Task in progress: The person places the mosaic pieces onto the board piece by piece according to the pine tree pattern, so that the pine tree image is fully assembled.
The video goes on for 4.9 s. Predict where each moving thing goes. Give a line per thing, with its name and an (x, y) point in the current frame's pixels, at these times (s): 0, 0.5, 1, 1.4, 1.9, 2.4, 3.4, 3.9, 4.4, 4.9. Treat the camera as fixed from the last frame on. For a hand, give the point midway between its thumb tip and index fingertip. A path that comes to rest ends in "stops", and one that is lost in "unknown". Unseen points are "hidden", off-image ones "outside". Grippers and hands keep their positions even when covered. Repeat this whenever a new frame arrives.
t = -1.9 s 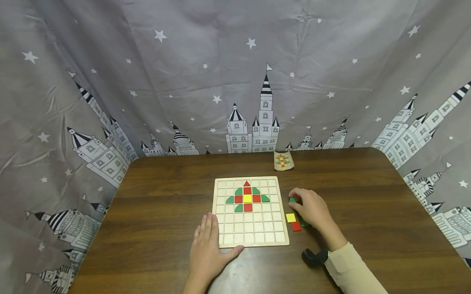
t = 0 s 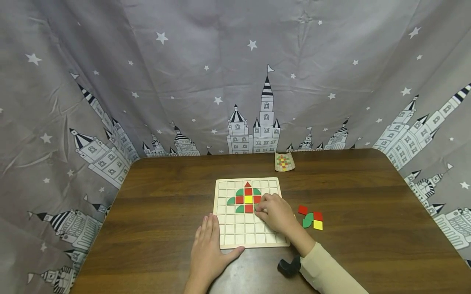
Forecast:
green quarter-circle tile: (309, 216) (309, 217) (309, 218) (310, 217) (303, 215) (256, 214) (230, 219) stops
right hand: (246, 212) (276, 209) (298, 218) (299, 217) (294, 214) (246, 214) (220, 219) (225, 221) (273, 210) (280, 216)

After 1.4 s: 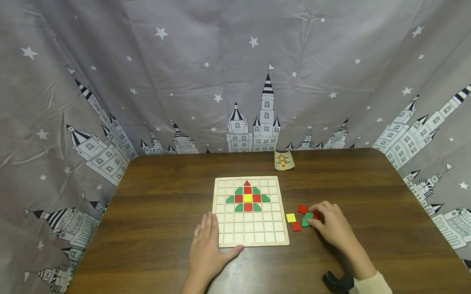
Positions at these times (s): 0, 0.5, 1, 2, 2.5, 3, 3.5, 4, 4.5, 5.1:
green quarter-circle tile: (309, 216) (303, 214) (255, 213) (229, 218) stops
red square tile: (297, 226) (297, 226) (297, 226) (297, 226) (297, 226) (297, 226) (297, 226) (297, 225) (290, 216) (240, 215)
right hand: (298, 216) (293, 213) (245, 213) (219, 217) (224, 219) (273, 209) (279, 215) (286, 225) (278, 219) (230, 217)

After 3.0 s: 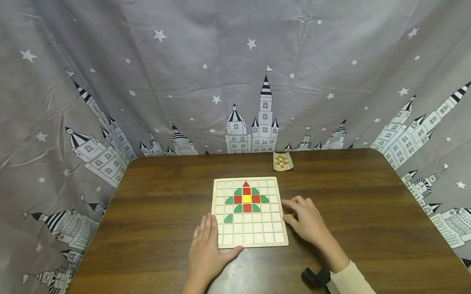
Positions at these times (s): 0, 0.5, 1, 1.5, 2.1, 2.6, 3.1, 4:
red square tile: (295, 227) (295, 227) (296, 225) (289, 216) (239, 216) stops
right hand: (272, 210) (278, 215) (285, 226) (277, 219) (230, 218) (228, 218) (229, 219) (290, 208)

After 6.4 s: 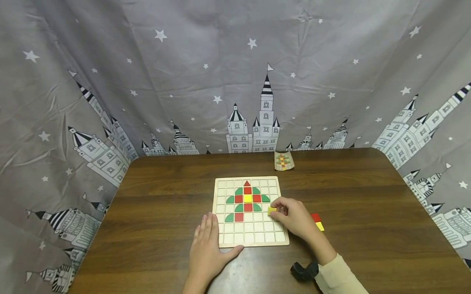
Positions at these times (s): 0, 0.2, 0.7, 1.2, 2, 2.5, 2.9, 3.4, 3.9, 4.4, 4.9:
yellow square tile: (272, 210) (257, 212) (248, 216) stops
red square tile: (294, 207) (294, 207) (294, 207) (294, 207) (296, 207) (284, 205) (261, 214) (258, 215) stops
right hand: (261, 211) (248, 214) (237, 216) (238, 218) (284, 205) (274, 206) (252, 215) (248, 216) (247, 218) (257, 215) (294, 225)

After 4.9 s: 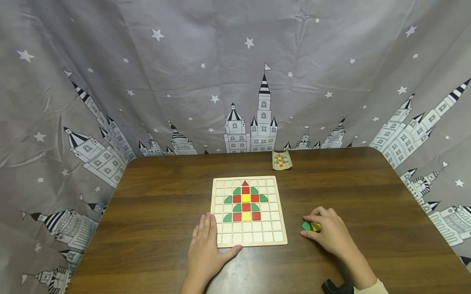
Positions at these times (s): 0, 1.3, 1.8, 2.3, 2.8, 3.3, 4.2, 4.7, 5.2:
green quarter-circle tile: (307, 226) (267, 213) (265, 215) stops
red square tile: (313, 217) (313, 217) (313, 217) (313, 217) (313, 217) (313, 217) (312, 216) (313, 215) (279, 209)
right hand: (292, 224) (254, 213) (251, 215) (252, 213) (252, 215) (252, 216) (288, 211) (299, 216) (267, 211)

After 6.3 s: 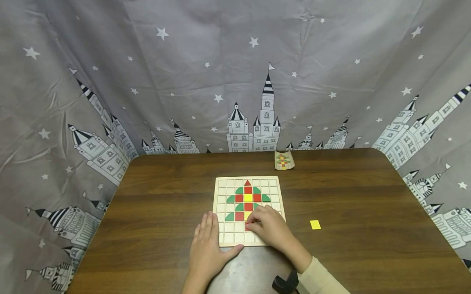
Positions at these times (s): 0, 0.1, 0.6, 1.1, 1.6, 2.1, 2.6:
yellow square tile: (315, 225) (315, 225) (315, 225) (315, 223) (305, 221) (259, 227) (251, 233)
right hand: (238, 225) (238, 225) (259, 219) (298, 221) (288, 223) (245, 229) (236, 235)

